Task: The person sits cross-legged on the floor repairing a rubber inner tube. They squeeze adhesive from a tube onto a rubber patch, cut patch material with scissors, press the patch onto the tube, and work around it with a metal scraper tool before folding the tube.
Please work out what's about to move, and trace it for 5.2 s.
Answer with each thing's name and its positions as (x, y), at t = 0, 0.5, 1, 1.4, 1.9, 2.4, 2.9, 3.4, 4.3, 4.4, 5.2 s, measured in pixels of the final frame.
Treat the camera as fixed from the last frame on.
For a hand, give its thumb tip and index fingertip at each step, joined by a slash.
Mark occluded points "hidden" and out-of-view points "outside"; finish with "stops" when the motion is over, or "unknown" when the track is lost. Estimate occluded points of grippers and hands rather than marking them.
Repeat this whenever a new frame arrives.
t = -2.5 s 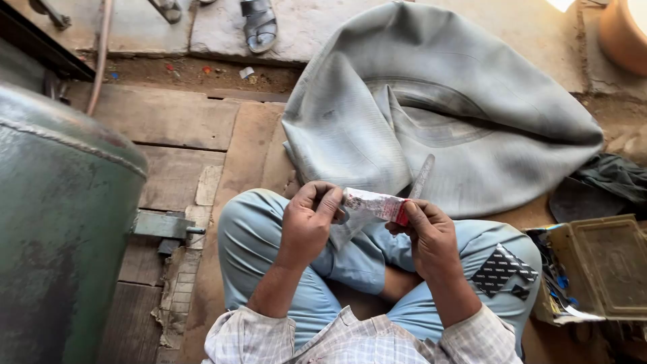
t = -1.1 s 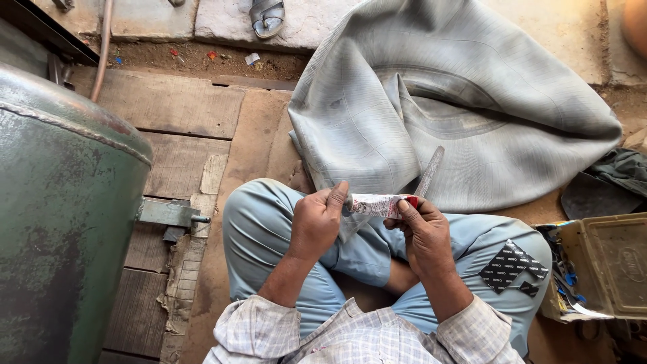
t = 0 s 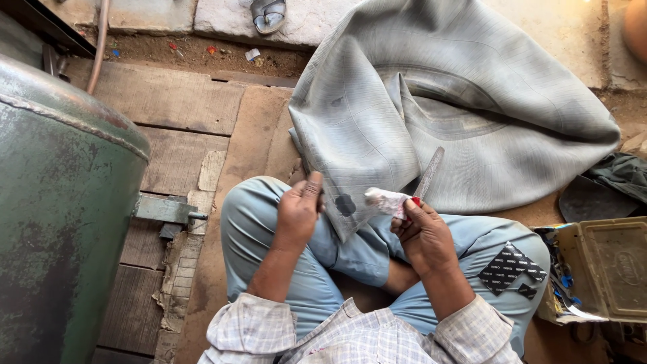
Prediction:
silver and red adhesive tube: (390, 203) (437, 185) (380, 191) (369, 188) (372, 187) (377, 192) (371, 197) (364, 191) (374, 189) (378, 190) (372, 191)
left hand: (319, 176)/(326, 199) (302, 176)/(310, 193) (300, 171)/(312, 185) (301, 172)/(311, 186) (301, 173)/(311, 186) (300, 173)/(310, 186) (301, 173)/(311, 187) (302, 174)/(313, 187) stops
right hand: (413, 199)/(405, 200) (451, 183)/(440, 182) (389, 186)/(387, 184) (373, 183)/(373, 181) (375, 183)/(376, 181) (379, 188)/(380, 188) (373, 192)/(374, 191) (365, 185)/(367, 186) (379, 182)/(379, 183) stops

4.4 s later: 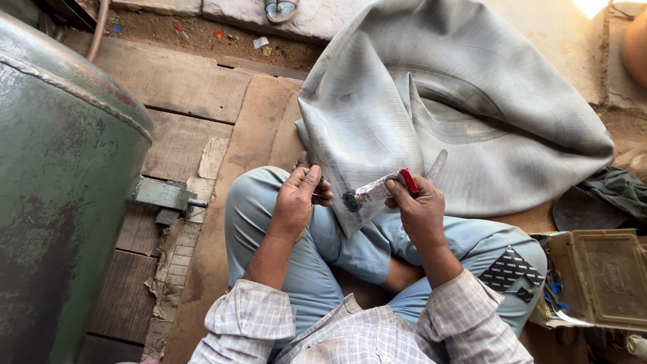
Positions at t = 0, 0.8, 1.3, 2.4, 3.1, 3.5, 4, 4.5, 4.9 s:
silver and red adhesive tube: (385, 187) (379, 188) (382, 187) (381, 195) (385, 200) (386, 201) stops
left hand: (314, 167)/(322, 181) (315, 167)/(323, 182) (314, 168)/(323, 182) (339, 188)/(344, 195) (353, 193)/(350, 199) (356, 194)/(349, 202) (352, 193)/(346, 201) (354, 195)/(347, 206) (351, 198)/(345, 208)
right hand: (389, 182)/(389, 182) (385, 182)/(384, 182) (388, 181)/(387, 180) (397, 190)/(386, 192) (398, 196)/(390, 193) (400, 197)/(392, 195) (404, 196)/(394, 196) (403, 194)/(393, 194) (411, 192)/(399, 192)

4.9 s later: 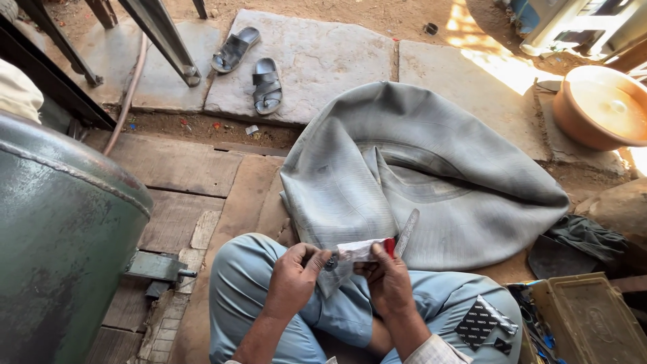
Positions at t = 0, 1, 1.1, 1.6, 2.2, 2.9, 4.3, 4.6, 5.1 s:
silver and red adhesive tube: (365, 251) (371, 256) (369, 257) (353, 257) (354, 253) (357, 252) (348, 251) (353, 255) (357, 258)
large grey rubber inner tube: (409, 179) (396, 177) stops
left hand: (326, 252)/(322, 262) (315, 246)/(329, 246) stops
right hand: (383, 245)/(373, 245) (359, 259)/(362, 244) (354, 260)/(357, 245) (340, 262)/(343, 246) (343, 260)/(345, 244) (343, 257)/(346, 241) (336, 257)/(338, 240) (339, 262)/(341, 245) (343, 266)/(345, 249)

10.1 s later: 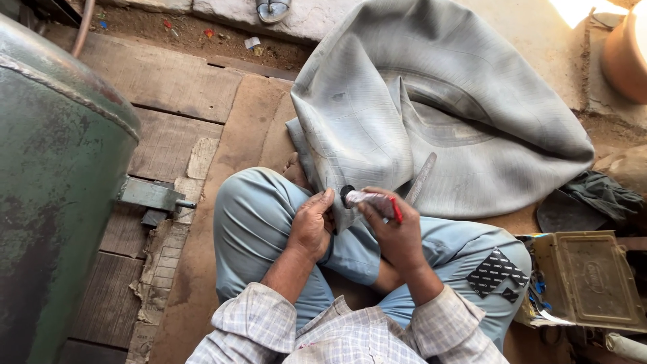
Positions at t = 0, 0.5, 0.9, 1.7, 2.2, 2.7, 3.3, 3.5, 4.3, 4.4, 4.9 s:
silver and red adhesive tube: (375, 202) (378, 202) (375, 197) (371, 198) (388, 197) (373, 201) (373, 190) (383, 195) (392, 201) (381, 206) (385, 197)
right hand: (360, 206)/(365, 190) (362, 205)/(366, 189) (361, 201)/(365, 184) (358, 203)/(361, 189) (371, 201)/(374, 188) (361, 205)/(365, 189) (361, 196)/(363, 180) (366, 200)/(368, 187) (375, 206)/(378, 190) (367, 209)/(370, 193) (370, 201)/(372, 185)

